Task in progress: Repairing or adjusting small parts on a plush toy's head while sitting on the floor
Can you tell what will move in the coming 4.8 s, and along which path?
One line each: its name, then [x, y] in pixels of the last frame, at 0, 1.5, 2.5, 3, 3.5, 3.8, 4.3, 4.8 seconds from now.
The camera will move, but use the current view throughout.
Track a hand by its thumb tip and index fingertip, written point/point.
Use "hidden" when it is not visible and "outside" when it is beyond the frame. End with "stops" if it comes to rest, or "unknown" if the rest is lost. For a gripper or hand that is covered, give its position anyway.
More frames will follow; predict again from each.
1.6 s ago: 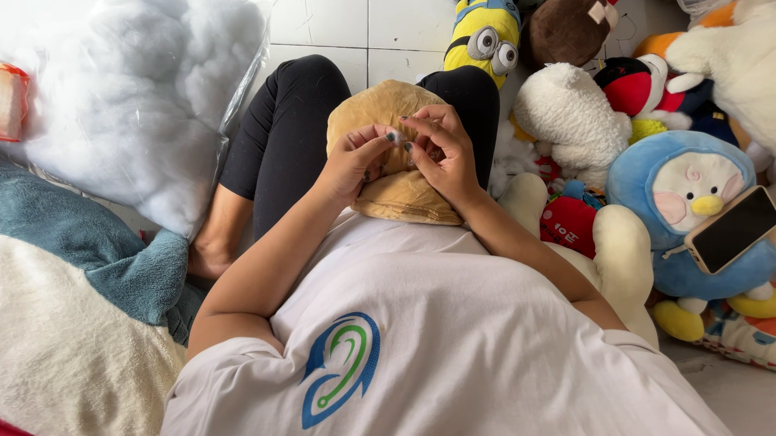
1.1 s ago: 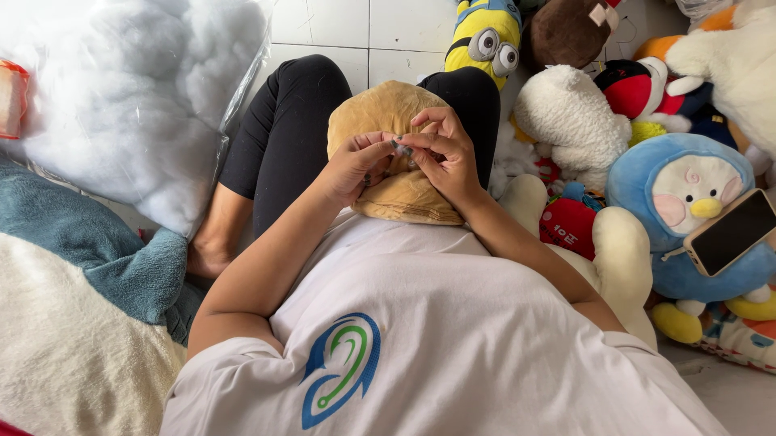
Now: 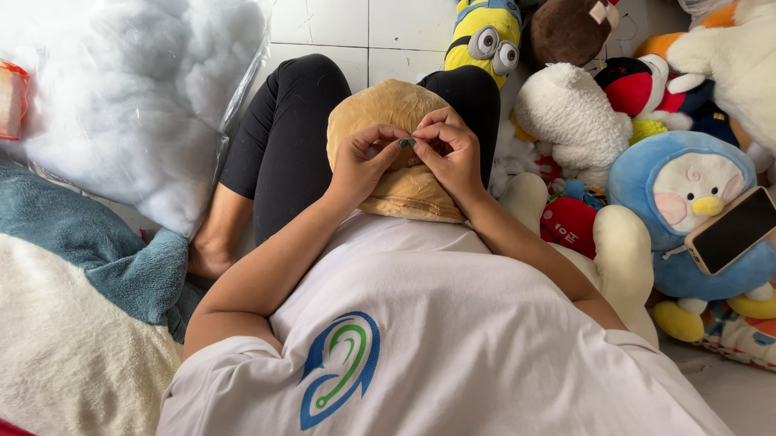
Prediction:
left hand: [409, 141]/[410, 134] [399, 143]/[398, 138] [393, 138]/[398, 127] [405, 145]/[405, 136] [395, 140]/[401, 136] [409, 148]/[409, 145] [406, 148]/[406, 143] [396, 149]/[384, 111]
right hand: [412, 138]/[414, 136] [405, 144]/[407, 142] [410, 135]/[414, 137] [409, 137]/[412, 140] [410, 140]/[408, 135] [406, 150]/[397, 140] [410, 142]/[411, 141] [406, 144]/[408, 143]

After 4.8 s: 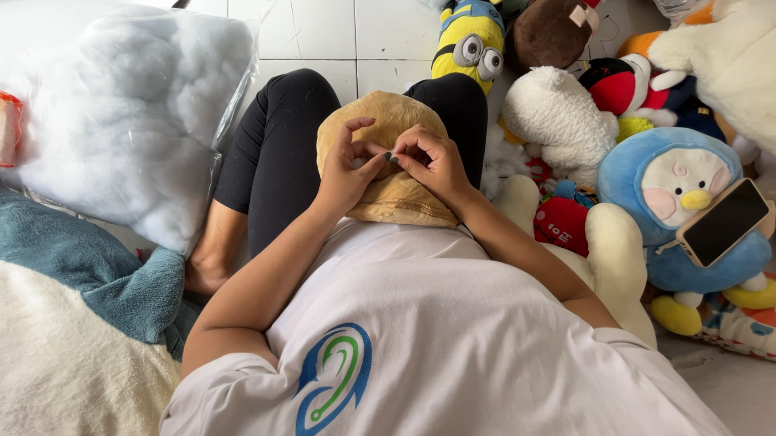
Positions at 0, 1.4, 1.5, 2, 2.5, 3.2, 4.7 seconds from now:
left hand: [385, 159]/[372, 123] [394, 154]/[395, 152] [394, 156]/[395, 154] [395, 161]/[399, 162] [394, 155]/[401, 163] [396, 164]/[397, 163] [393, 156]/[401, 157]

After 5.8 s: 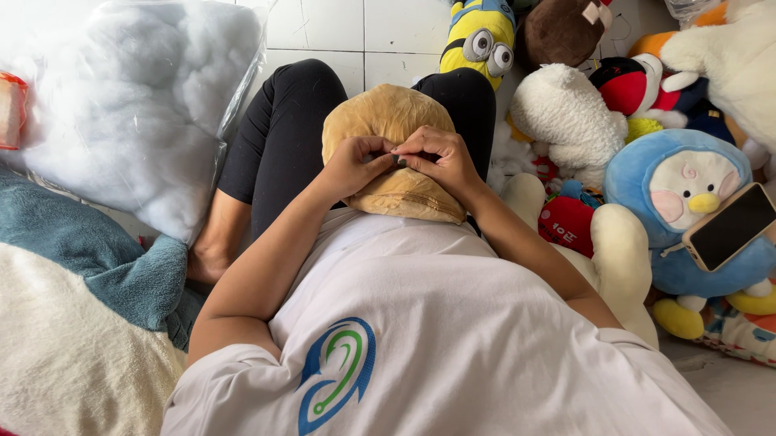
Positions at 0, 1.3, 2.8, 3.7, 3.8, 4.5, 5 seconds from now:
small tuft of white stuffing: [398, 157] [400, 153] [411, 143] [402, 150] [403, 152] [406, 149] [401, 155]
left hand: [397, 156]/[401, 158] [399, 156]/[402, 155] [398, 150]/[412, 143] [401, 160]/[406, 153] [404, 160]/[410, 153] [404, 156]/[412, 151] [402, 160]/[403, 160]
right hand: [397, 158]/[397, 156] [400, 152]/[403, 150] [414, 138]/[419, 141] [402, 151]/[405, 148] [404, 149]/[407, 149] [403, 153]/[411, 152] [401, 155]/[400, 145]

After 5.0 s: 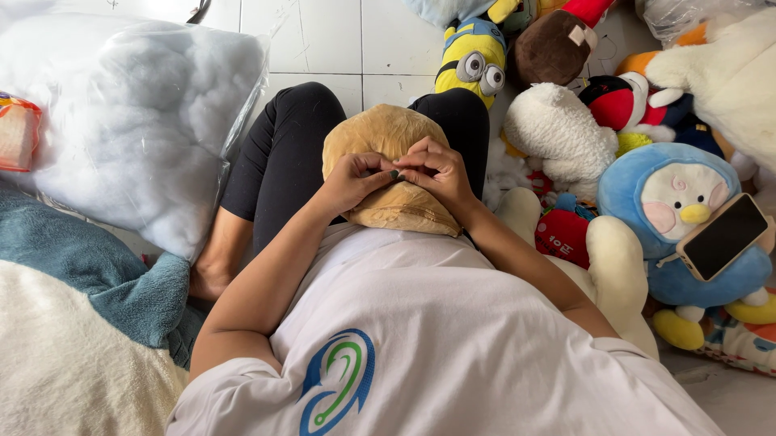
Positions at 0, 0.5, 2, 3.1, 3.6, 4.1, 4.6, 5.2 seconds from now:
small tuft of white stuffing: [398, 172] [408, 157] [402, 170] hidden hidden hidden [392, 163] [392, 165]
left hand: [399, 177]/[401, 177] [394, 161]/[401, 151] [400, 176]/[405, 169] [395, 168]/[402, 159] [411, 226]/[394, 223] [420, 207]/[409, 206] [395, 167]/[398, 148] [389, 174]/[390, 166]
right hand: [398, 171]/[397, 162] [407, 155]/[412, 157] [398, 170]/[405, 167] [403, 164]/[409, 164] [410, 207]/[407, 207] [417, 189]/[418, 191] [398, 178]/[400, 169] [415, 161]/[411, 162]

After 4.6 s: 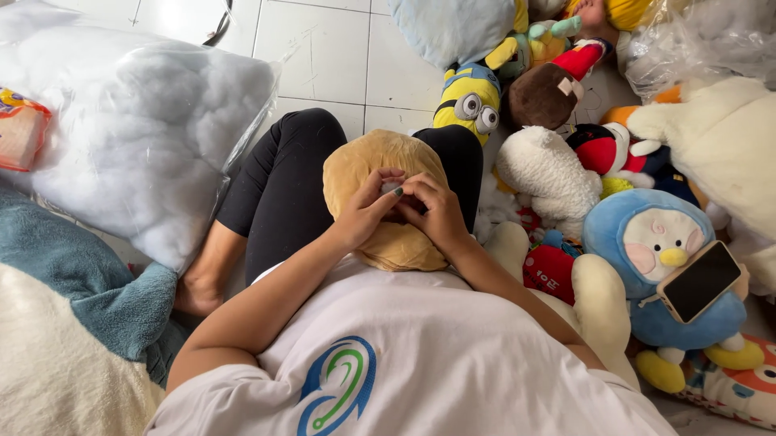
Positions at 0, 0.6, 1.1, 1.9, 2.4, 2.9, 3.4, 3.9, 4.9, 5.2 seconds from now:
small tuft of white stuffing: [390, 188] [391, 189] [391, 192] [408, 188] [400, 190] [401, 187] [401, 185] [397, 183] stops
left hand: [393, 192]/[397, 174] [387, 198]/[389, 190] [397, 201]/[394, 187] [396, 193]/[402, 183] [399, 192]/[402, 183] [397, 187]/[393, 176] [401, 190]/[404, 185] [399, 189]/[398, 181] [399, 191]/[402, 185] [397, 193]/[402, 187]
right hand: [396, 202]/[398, 194] [413, 187]/[409, 187] [400, 193]/[396, 193] [423, 182]/[422, 180] [404, 191]/[402, 186] [410, 184]/[408, 184] [409, 185]/[408, 186] [403, 190]/[398, 185] stops

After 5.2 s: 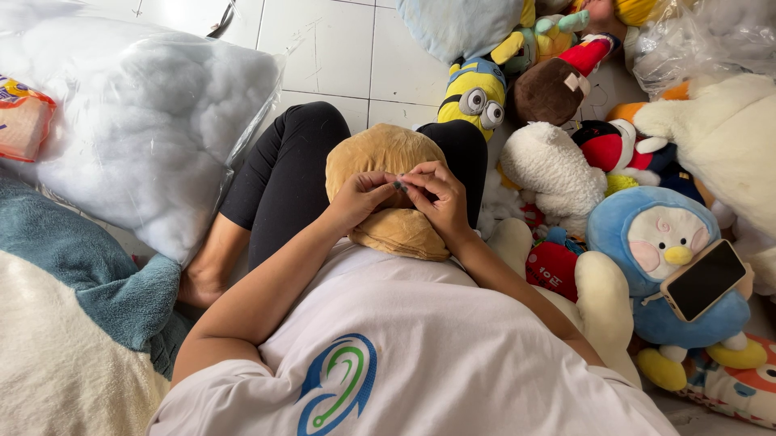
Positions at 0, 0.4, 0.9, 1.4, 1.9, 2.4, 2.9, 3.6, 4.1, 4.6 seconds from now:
left hand: [402, 188]/[408, 183] [407, 188]/[411, 186] [404, 186]/[406, 179] [403, 179]/[406, 171] [400, 187]/[410, 182] [401, 193]/[409, 185] [389, 193]/[403, 191] [396, 194]/[395, 201] [398, 194]/[397, 189] [388, 183]/[390, 182]

